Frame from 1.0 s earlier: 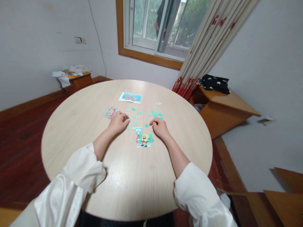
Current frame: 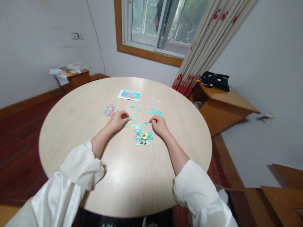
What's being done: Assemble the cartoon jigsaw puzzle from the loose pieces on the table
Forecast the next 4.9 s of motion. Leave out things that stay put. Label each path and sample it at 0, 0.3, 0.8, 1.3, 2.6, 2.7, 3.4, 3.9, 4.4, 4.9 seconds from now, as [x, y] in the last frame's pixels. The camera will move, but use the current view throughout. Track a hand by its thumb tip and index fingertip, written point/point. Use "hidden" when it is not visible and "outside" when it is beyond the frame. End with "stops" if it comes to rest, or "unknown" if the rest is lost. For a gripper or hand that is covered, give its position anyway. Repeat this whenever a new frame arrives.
turquoise patterned puzzle piece: [130, 117] [130, 117] [131, 118] [132, 118] [132, 120] [131, 120] [131, 120] [131, 115] [134, 116] [139, 121]
left hand: [130, 119]/[129, 119] [130, 118]/[131, 116] [130, 118]/[131, 118] [131, 119]/[132, 118] [131, 118]/[130, 118] [131, 119]/[130, 118] [131, 119]/[130, 119] [130, 115]/[129, 115] [134, 117]/[131, 115] [140, 122]/[135, 119]
right hand: [153, 121]/[149, 124] [153, 121]/[149, 124] [153, 121]/[149, 124] [153, 121]/[149, 124] [153, 121]/[149, 124] [153, 121]/[149, 124] [153, 121]/[149, 124] [153, 121]/[149, 123] [154, 119]/[150, 120] [140, 123]/[139, 120]

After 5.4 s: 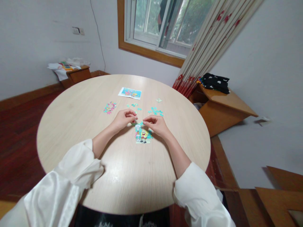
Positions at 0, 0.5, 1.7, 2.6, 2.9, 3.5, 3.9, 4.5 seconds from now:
left hand: [139, 118]/[136, 116] [139, 117]/[136, 117] [138, 121]/[137, 121] [133, 114]/[132, 114] [129, 111]/[129, 112] [127, 110]/[127, 112] [122, 107]/[123, 109] [115, 108]/[119, 104]
right hand: [143, 122]/[143, 122] [143, 126]/[144, 128] [142, 127]/[143, 128] [151, 119]/[149, 121] [148, 121]/[146, 121] [148, 122]/[145, 121] [151, 121]/[145, 121] [151, 121]/[145, 121]

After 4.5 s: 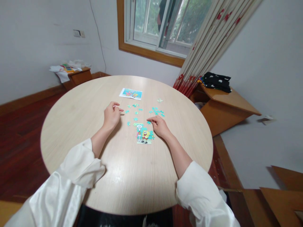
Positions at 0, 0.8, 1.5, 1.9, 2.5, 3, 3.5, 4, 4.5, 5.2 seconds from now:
left hand: [117, 108]/[120, 105] [126, 111]/[127, 114] [121, 110]/[122, 113] [120, 109]/[122, 113] [118, 108]/[120, 112] [117, 108]/[119, 112] [110, 106]/[112, 108] stops
right hand: [152, 121]/[146, 121] [152, 122]/[146, 126] [149, 125]/[143, 128] stops

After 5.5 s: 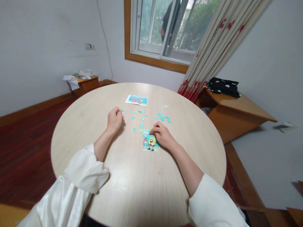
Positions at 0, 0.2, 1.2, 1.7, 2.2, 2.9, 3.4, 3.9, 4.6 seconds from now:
left hand: [121, 112]/[122, 115] [125, 116]/[126, 117] [132, 128]/[135, 127] [129, 125]/[132, 125] [132, 123]/[131, 125] [126, 112]/[124, 120] stops

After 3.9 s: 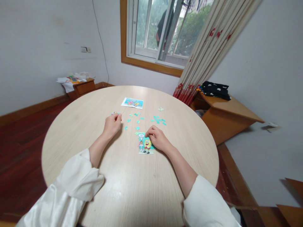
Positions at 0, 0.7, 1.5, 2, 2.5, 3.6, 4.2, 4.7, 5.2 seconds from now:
turquoise puzzle piece: [142, 119] [142, 119] [142, 119] [142, 119] [142, 119] [143, 119] [144, 119] [157, 129] [156, 127]
left hand: [121, 115]/[120, 122] [120, 114]/[120, 122] [121, 114]/[121, 122] [121, 115]/[120, 122] [137, 129]/[140, 132] [125, 121]/[129, 124] stops
right hand: [151, 135]/[145, 139] [154, 132]/[146, 134] [152, 134]/[145, 138] [151, 134]/[145, 137] [154, 131]/[146, 131] [142, 120]/[141, 118] [144, 121]/[141, 119] [155, 127]/[156, 128] [156, 127]/[156, 128]

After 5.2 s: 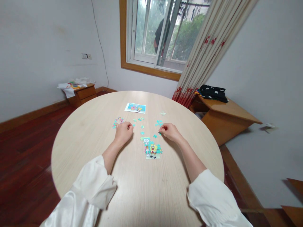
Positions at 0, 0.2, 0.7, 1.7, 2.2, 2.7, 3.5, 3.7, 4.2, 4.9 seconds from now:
right hand: [159, 131]/[159, 132] [155, 134]/[156, 135] [154, 137]/[154, 135] [155, 132]/[151, 134] [155, 132]/[151, 134] [156, 134]/[151, 136] stops

